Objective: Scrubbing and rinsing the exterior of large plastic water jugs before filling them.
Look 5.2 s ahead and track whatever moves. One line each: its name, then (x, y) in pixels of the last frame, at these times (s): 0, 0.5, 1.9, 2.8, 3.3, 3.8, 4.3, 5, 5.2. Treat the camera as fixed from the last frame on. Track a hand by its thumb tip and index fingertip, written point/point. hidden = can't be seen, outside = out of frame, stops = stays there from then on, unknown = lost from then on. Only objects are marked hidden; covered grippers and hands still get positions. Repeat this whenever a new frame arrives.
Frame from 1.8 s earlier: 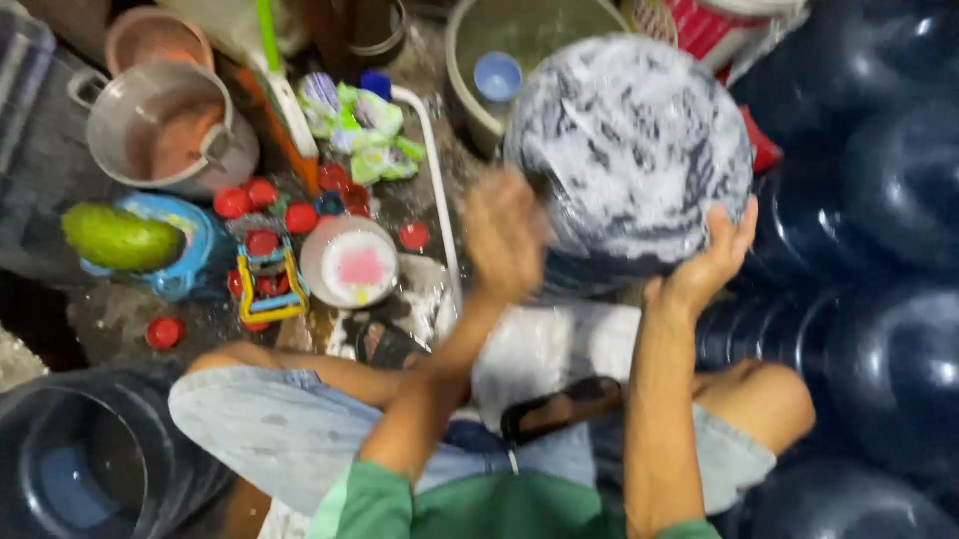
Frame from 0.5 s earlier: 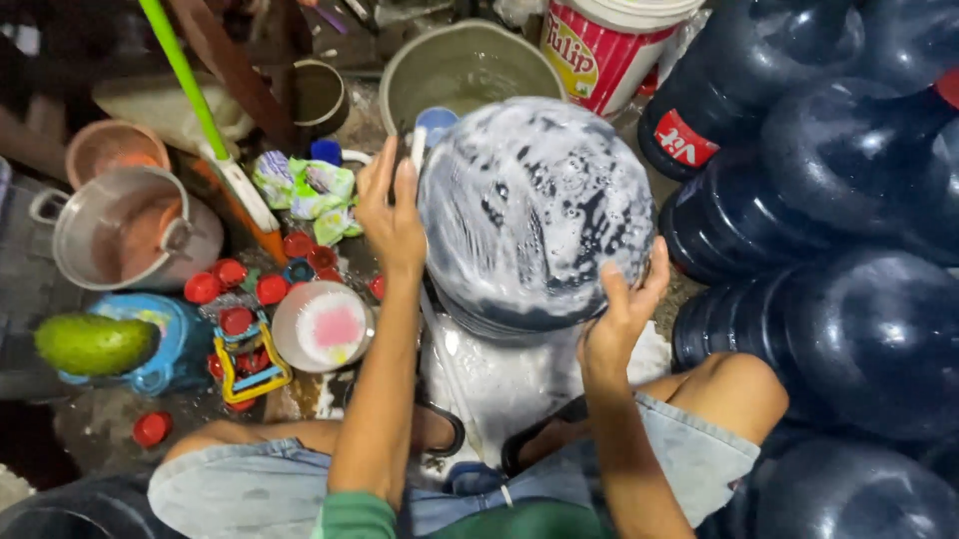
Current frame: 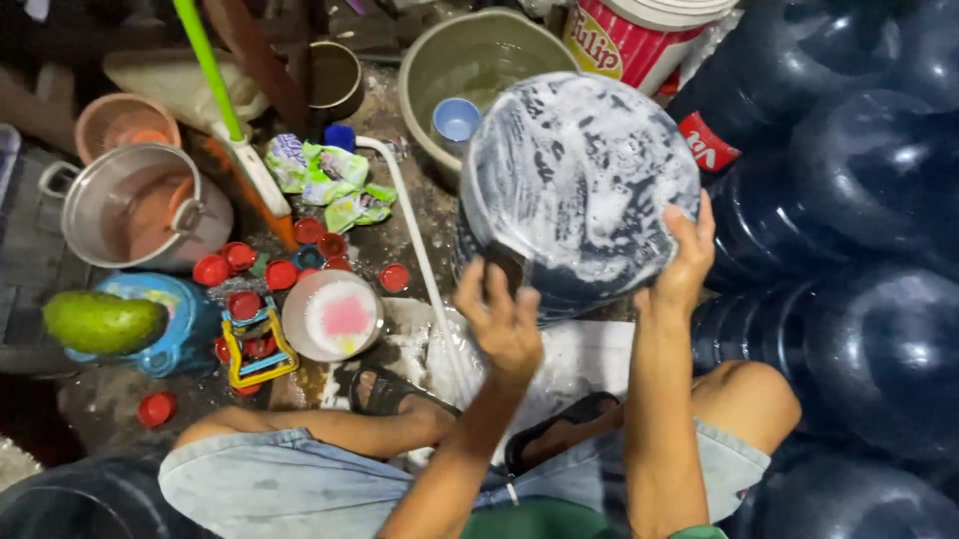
large blue water jug: (577, 195) (568, 192) (561, 214) (564, 200) (576, 206) (559, 198) (541, 185) stops
soapy dark scrubbing sponge: (505, 266) (445, 212) (461, 146) (494, 257) (493, 271) (462, 242) (532, 288) (598, 286) (474, 134)
left hand: (531, 290)/(501, 265) (459, 240)/(422, 210) (467, 171)/(450, 137) (514, 272)/(503, 239) (511, 298)/(483, 269) (473, 264)/(440, 242) (522, 283)/(496, 278) (594, 309)/(613, 285) (472, 161)/(478, 121)
right hand: (672, 208)/(708, 186) (647, 226)/(699, 212) (649, 188)/(677, 151) (636, 231)/(696, 223) (635, 241)/(700, 234) (658, 199)/(681, 172) (619, 214)/(669, 208) (630, 216)/(681, 200) (621, 224)/(663, 193)

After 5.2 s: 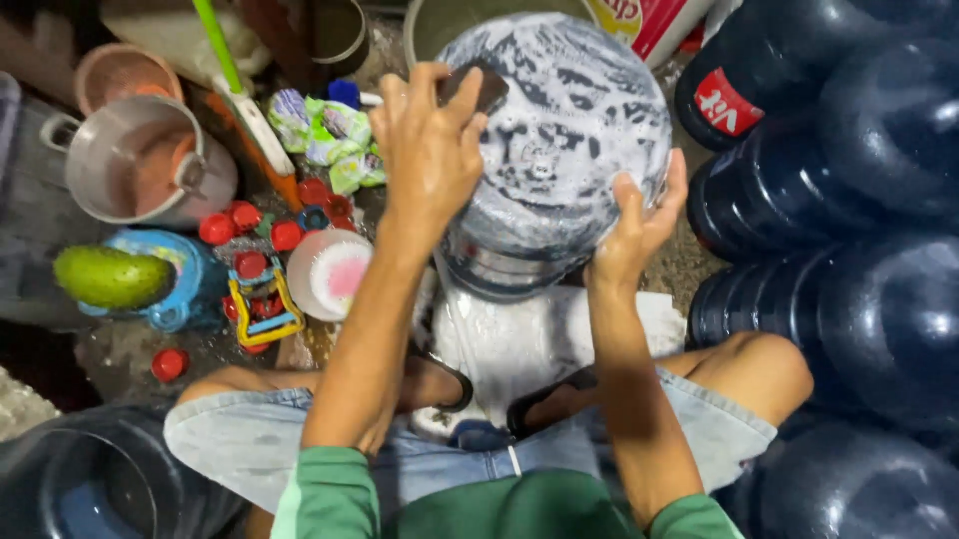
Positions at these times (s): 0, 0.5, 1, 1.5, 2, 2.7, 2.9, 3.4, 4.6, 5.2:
large blue water jug: (547, 153) (539, 166) (529, 177) (554, 165) (566, 147) (565, 155) (566, 155) (532, 159) (612, 219) (543, 219)
soapy dark scrubbing sponge: (474, 90) (621, 202) (558, 80) (563, 157) (441, 150) (464, 141) (502, 218) (395, 154) (324, 288) (324, 288)
left hand: (472, 119)/(478, 75) (599, 225)/(623, 192) (543, 109)/(557, 90) (540, 191)/(576, 157) (444, 157)/(418, 119) (469, 154)/(435, 113) (509, 231)/(460, 199) (397, 171)/(365, 137) (471, 190)/(491, 190) (401, 156)/(404, 143)
right hand: (627, 187)/(672, 155) (649, 186)/(673, 142) (630, 192)/(659, 146) (673, 162)/(702, 127) (707, 118)/(690, 111) (690, 149)/(682, 137) (681, 165)/(684, 120) (633, 131)/(616, 92) (744, 139)/(742, 101) (668, 204)/(659, 199)

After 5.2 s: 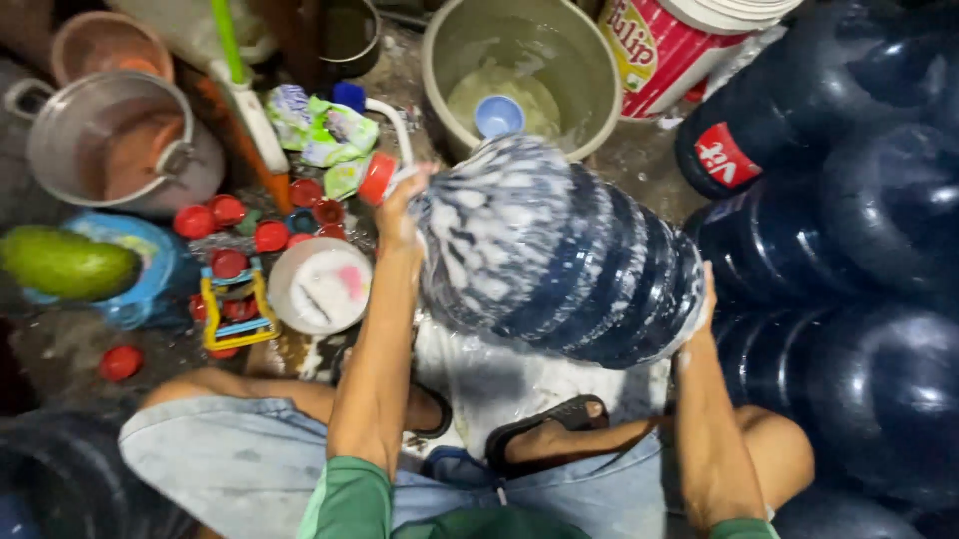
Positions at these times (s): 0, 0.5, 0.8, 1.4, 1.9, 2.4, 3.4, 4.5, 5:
large blue water jug: (551, 258) (568, 248) (592, 270) (666, 213) (686, 178) (693, 218) (671, 196) (660, 218) (674, 181)
small blue plastic cup: (499, 118) (499, 118) (499, 118) (518, 125) (494, 120) (700, 73) (502, 142) (653, 104) (506, 154)
red jug cap: (378, 178) (582, 191) (647, 205) (742, 182) (741, 183) (742, 186) (722, 181) (733, 183) (745, 148)
left hand: (415, 178)/(418, 164) (629, 234)/(602, 181) (643, 263)/(606, 197) (509, 141)/(499, 124) (474, 124)/(451, 105) (669, 107)/(670, 88) (483, 147)/(462, 114) (618, 110)/(623, 61) (485, 159)/(481, 163)
right hand: (676, 257)/(664, 247) (648, 273)/(621, 276) (672, 252)/(687, 206) (682, 187)/(732, 165) (688, 174)/(741, 158) (696, 191)/(778, 160) (658, 216)/(705, 167) (675, 193)/(704, 171) (689, 156)/(717, 136)

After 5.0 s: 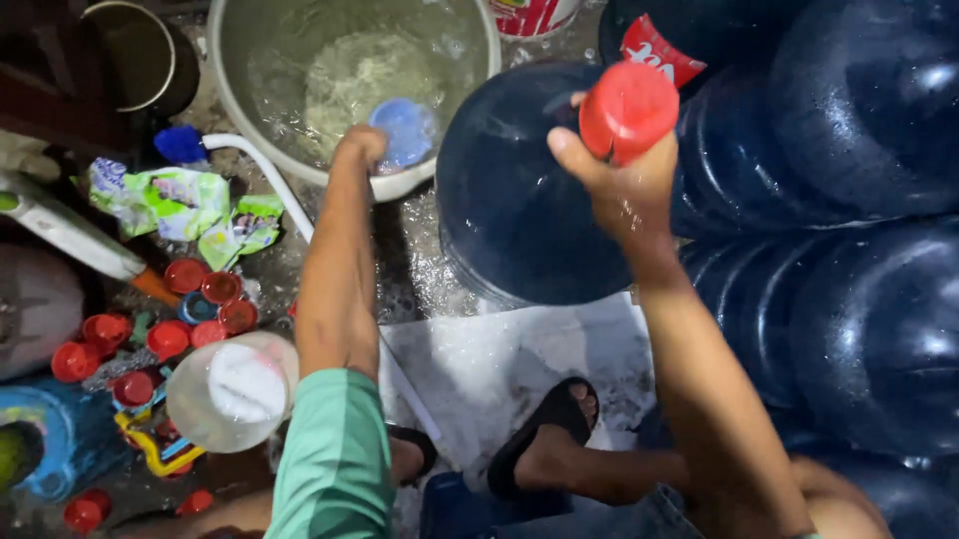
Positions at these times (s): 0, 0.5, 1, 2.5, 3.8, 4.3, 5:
large blue water jug: (551, 183) (467, 314) (451, 297) (500, 189) (662, 152) (609, 246) (584, 262)
small blue plastic cup: (400, 133) (457, 10) hidden (712, 182) (404, 1) (394, 38) (382, 85)
red jug cap: (628, 111) (505, 165) hidden hidden hidden hidden hidden
left hand: (383, 142)/(383, 147) (440, 49)/(454, 36) (420, 169)/(396, 138) (654, 286)/(622, 170) (420, 24)/(425, 25) unknown
right hand: (559, 144)/(587, 104) (470, 210)/(474, 165) (431, 147)/(464, 108) (597, 237)/(584, 228) (744, 170)/(749, 132) (654, 175)/(705, 152) (603, 268)/(636, 139)

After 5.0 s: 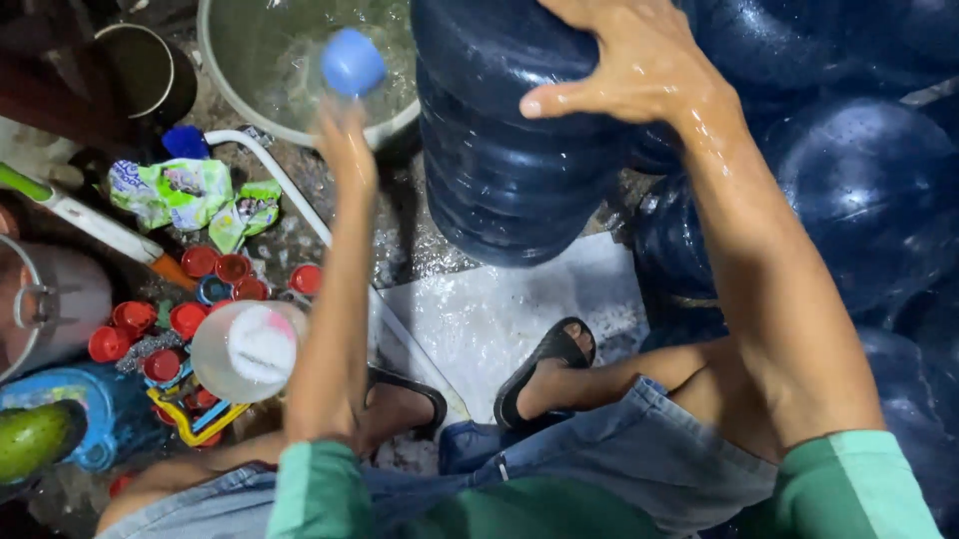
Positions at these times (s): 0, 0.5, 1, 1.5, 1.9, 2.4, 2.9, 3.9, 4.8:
large blue water jug: (521, 120) (582, 160) (552, 189) (438, 203) (444, 239) (474, 219) (434, 240) (435, 227) (466, 94)
small blue plastic cup: (352, 63) (330, 54) (330, 54) (330, 54) (330, 54) (330, 54) (330, 54) (330, 54) (345, 92)
red jug cap: hidden hidden (296, 211) (345, 156) (478, 131) (483, 126) (488, 121) (365, 75) (105, 265)
left hand: (364, 115)/(347, 109) (425, 222)/(462, 214) (320, 210)/(348, 192) (353, 203)/(312, 175) (471, 213)/(442, 144) (550, 154)/(525, 138) (477, 174)/(448, 172) (332, 128)/(287, 121) (307, 73)/(295, 70)
right hand: (535, 116)/outside (677, 131)/(703, 81) (840, 89)/(812, 40) (592, 174)/(570, 183) (471, 215)/(467, 143) (433, 229)/(460, 186) (405, 227)/(415, 180) (428, 206)/(451, 121) (474, 103)/(498, 63)

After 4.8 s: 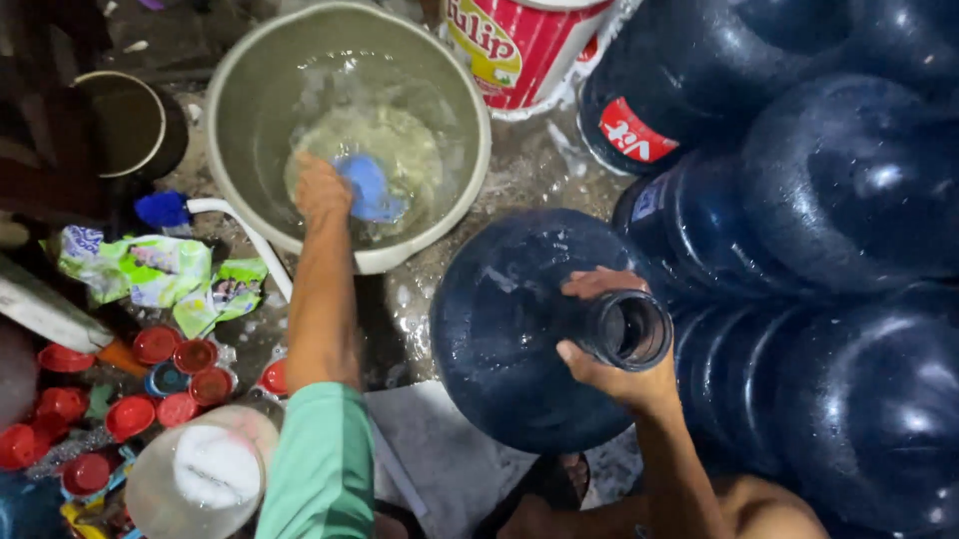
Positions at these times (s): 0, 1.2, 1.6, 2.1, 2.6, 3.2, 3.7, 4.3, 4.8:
large blue water jug: (539, 329) (528, 416) (566, 365) (564, 352) (592, 407) (601, 390) (583, 359) (570, 385) (567, 396)
small blue plastic cup: (364, 186) (574, 252) (374, 168) (392, 175) (587, 245) (680, 369) (343, 192) (489, 206) (630, 424)
left hand: (324, 168)/(311, 162) (491, 248)/(494, 175) (369, 194)/(312, 147) (375, 196)/(387, 204) (545, 288)/(503, 159) (634, 340)/(642, 297) (361, 220)/(335, 187) (456, 245)/(449, 161) (596, 371)/(568, 342)
right hand: (550, 346)/(582, 296) (495, 342)/(581, 283) (542, 344)/(564, 299) (549, 342)/(569, 294) (574, 374)/(609, 319) (581, 353)/(606, 322) (565, 348)/(588, 303) (556, 358)/(574, 322) (555, 356)/(584, 321)

